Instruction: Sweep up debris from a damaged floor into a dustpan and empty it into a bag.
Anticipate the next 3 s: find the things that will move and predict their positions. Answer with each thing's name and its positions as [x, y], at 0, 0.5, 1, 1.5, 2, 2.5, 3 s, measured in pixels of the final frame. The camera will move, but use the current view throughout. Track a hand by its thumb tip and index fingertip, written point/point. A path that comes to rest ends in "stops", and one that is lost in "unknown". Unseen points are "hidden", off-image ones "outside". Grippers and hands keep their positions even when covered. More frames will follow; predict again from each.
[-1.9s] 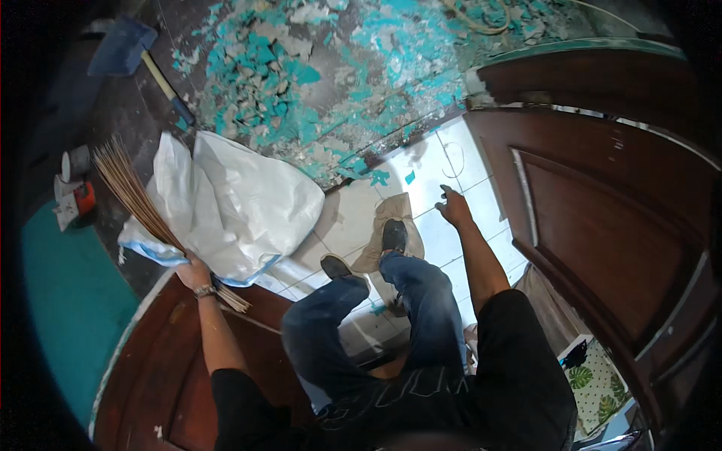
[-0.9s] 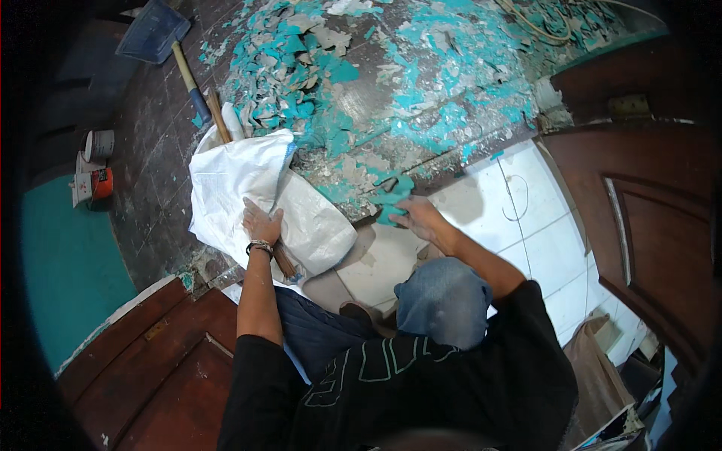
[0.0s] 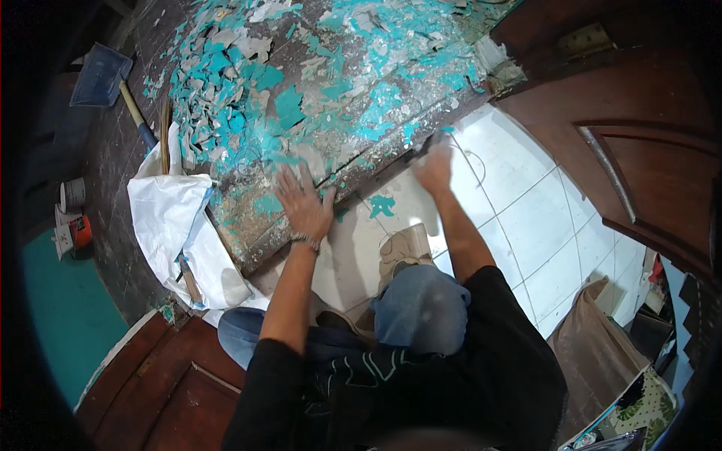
white woven sack with blue trim: [180, 231] [180, 231] [180, 231] [180, 231] [180, 231] [180, 231] [159, 267]
brown stick broom: [169, 186] [169, 186] [169, 186] [169, 186] [169, 186] [144, 259] [133, 333]
left hand: [328, 192]/[301, 165] [273, 142]/[248, 127] [314, 213]/[280, 192] [352, 173]/[334, 136] [223, 208]/[191, 184] [181, 334]/[172, 326] [161, 345]/[171, 342]
right hand: [410, 158]/[435, 136] [382, 223]/[378, 216] [372, 126]/[397, 91] [398, 68]/[427, 46] [443, 155]/[451, 141] [425, 179]/[436, 128] [165, 371]/[171, 339]

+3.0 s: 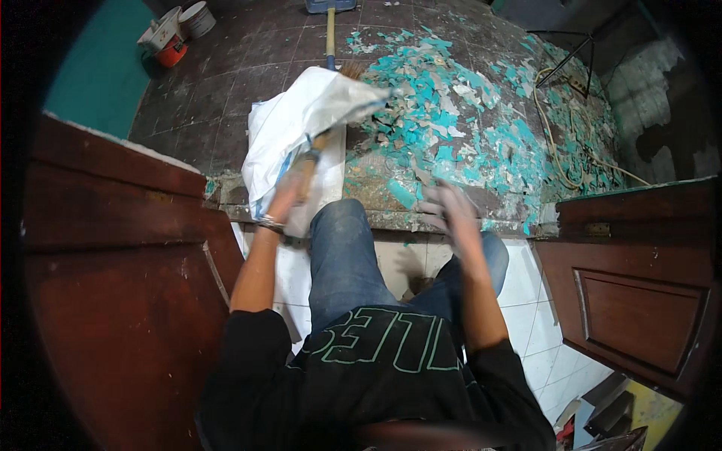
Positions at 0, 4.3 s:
brown stick broom: [319, 141] [338, 276]
right hand: [446, 190]/[438, 183] [412, 288]/[414, 281]

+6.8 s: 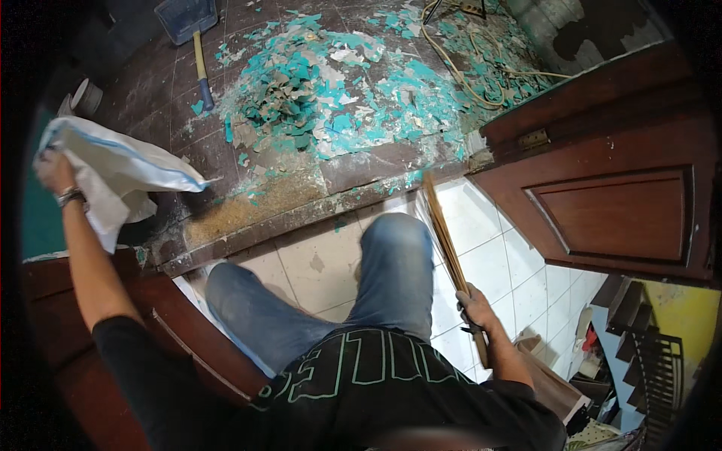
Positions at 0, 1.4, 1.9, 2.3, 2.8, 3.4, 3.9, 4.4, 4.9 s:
white woven sack with blue trim: [113, 175] [145, 121] stops
brown stick broom: [453, 266] [454, 280] [453, 296] [489, 323] [477, 283] [388, 280] [387, 276] [446, 272] [382, 202]
right hand: [457, 290]/[456, 285] [389, 288]/[388, 286] [440, 278]/[435, 267] [497, 300]/[497, 297] [468, 280]/[481, 272] [415, 307]/[420, 290] [435, 332]/[438, 316] [467, 310]/[468, 287] [378, 223]/[373, 199]

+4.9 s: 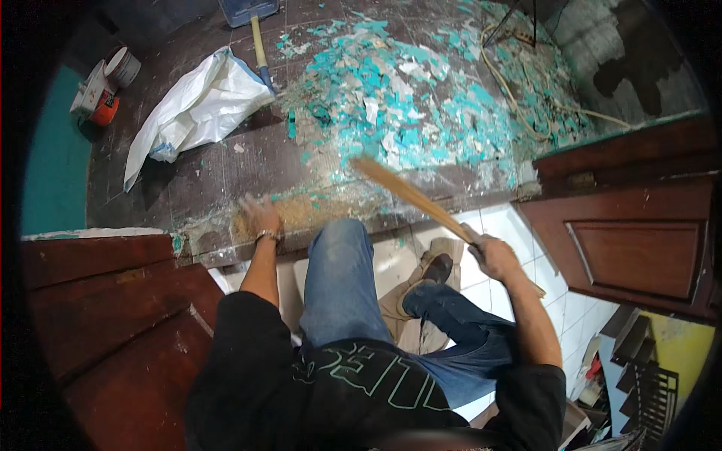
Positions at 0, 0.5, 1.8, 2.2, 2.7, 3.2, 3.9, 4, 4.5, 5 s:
white woven sack with blue trim: [201, 110] [201, 110] [201, 110] [201, 110] [220, 120] [245, 196] [291, 215] [289, 223] [310, 207] [307, 218]
brown stick broom: [442, 220] [361, 167] [297, 99] [355, 112] [409, 156] stops
left hand: [269, 191]/[248, 189] [259, 191]/[236, 182] [255, 180]/[232, 171] [185, 121]/[156, 118] [202, 68]/[209, 72] [271, 391]/[282, 290] [191, 249]/[186, 184] [175, 284]/[183, 205] [207, 245]/[224, 232] [234, 296]/[254, 271]
right hand: [478, 248]/[475, 225] [396, 228]/[398, 204] [295, 108]/[298, 98] [367, 164]/[377, 145] [284, 109]/[321, 86] [271, 219]/[269, 192] [268, 183]/[272, 151] [280, 154]/[278, 133] [402, 204]/[405, 159] [303, 250]/[268, 203]

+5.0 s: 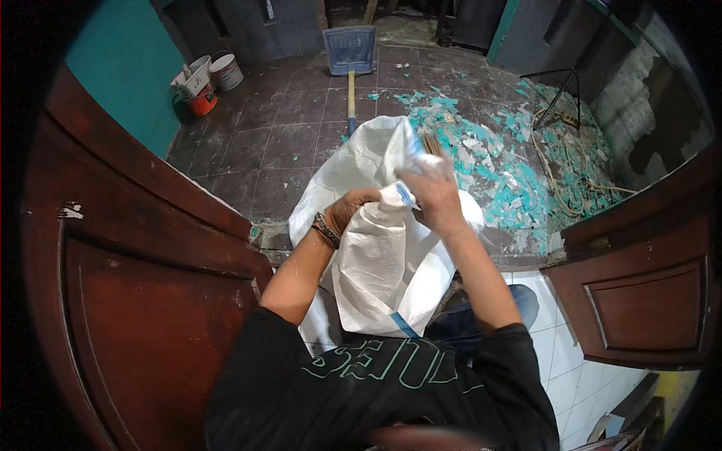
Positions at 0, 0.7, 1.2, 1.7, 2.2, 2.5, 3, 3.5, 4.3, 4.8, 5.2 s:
white woven sack with blue trim: [384, 225] [373, 219] [380, 190] [409, 170] [394, 170] [356, 159] [358, 197] [391, 173] [425, 166] [388, 225] [394, 236]
left hand: [377, 205]/[391, 197] [343, 179]/[340, 163] [290, 164]/[304, 155] [314, 173]/[315, 160] [355, 112]/[359, 106] [275, 90]/[284, 94] [322, 123]/[325, 125] [341, 222]/[342, 210] [356, 197]/[346, 175] [340, 188]/[337, 170] [371, 221]/[384, 179]
right hand: [415, 196]/[411, 167] [439, 136]/[453, 117] [411, 198]/[422, 184] [437, 156]/[442, 155] [399, 200]/[402, 187] [466, 230]/[457, 207] [408, 163]/[399, 147] [478, 144]/[462, 127] [426, 193]/[422, 181] [408, 251]/[388, 246] [450, 217]/[437, 194]

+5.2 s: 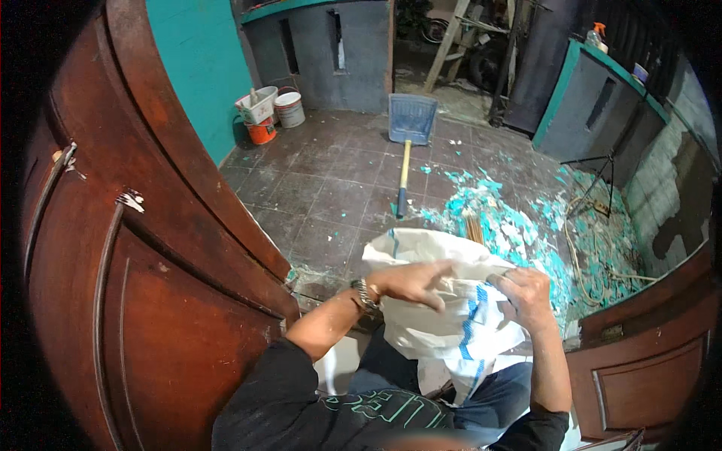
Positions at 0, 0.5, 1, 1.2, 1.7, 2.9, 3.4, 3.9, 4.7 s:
white woven sack with blue trim: [446, 307] [482, 270] [493, 230] [475, 245] [451, 258] [411, 234] [403, 248] [399, 239] [367, 190]
left hand: [439, 293]/[452, 259] [482, 315]/[482, 314] [422, 273]/[435, 262] [420, 283]/[429, 280] [433, 234]/[437, 229] [385, 229]/[374, 201] [371, 196]/[367, 196] [402, 233]/[397, 223] [375, 194]/[365, 189]
right hand: [501, 299]/[496, 280] [502, 281]/[494, 269] [519, 229]/[543, 190] [488, 263]/[492, 238] [425, 285]/[428, 284] [453, 239]/[444, 241] [448, 234]/[449, 235] [398, 275]/[403, 277] [485, 284]/[491, 283]

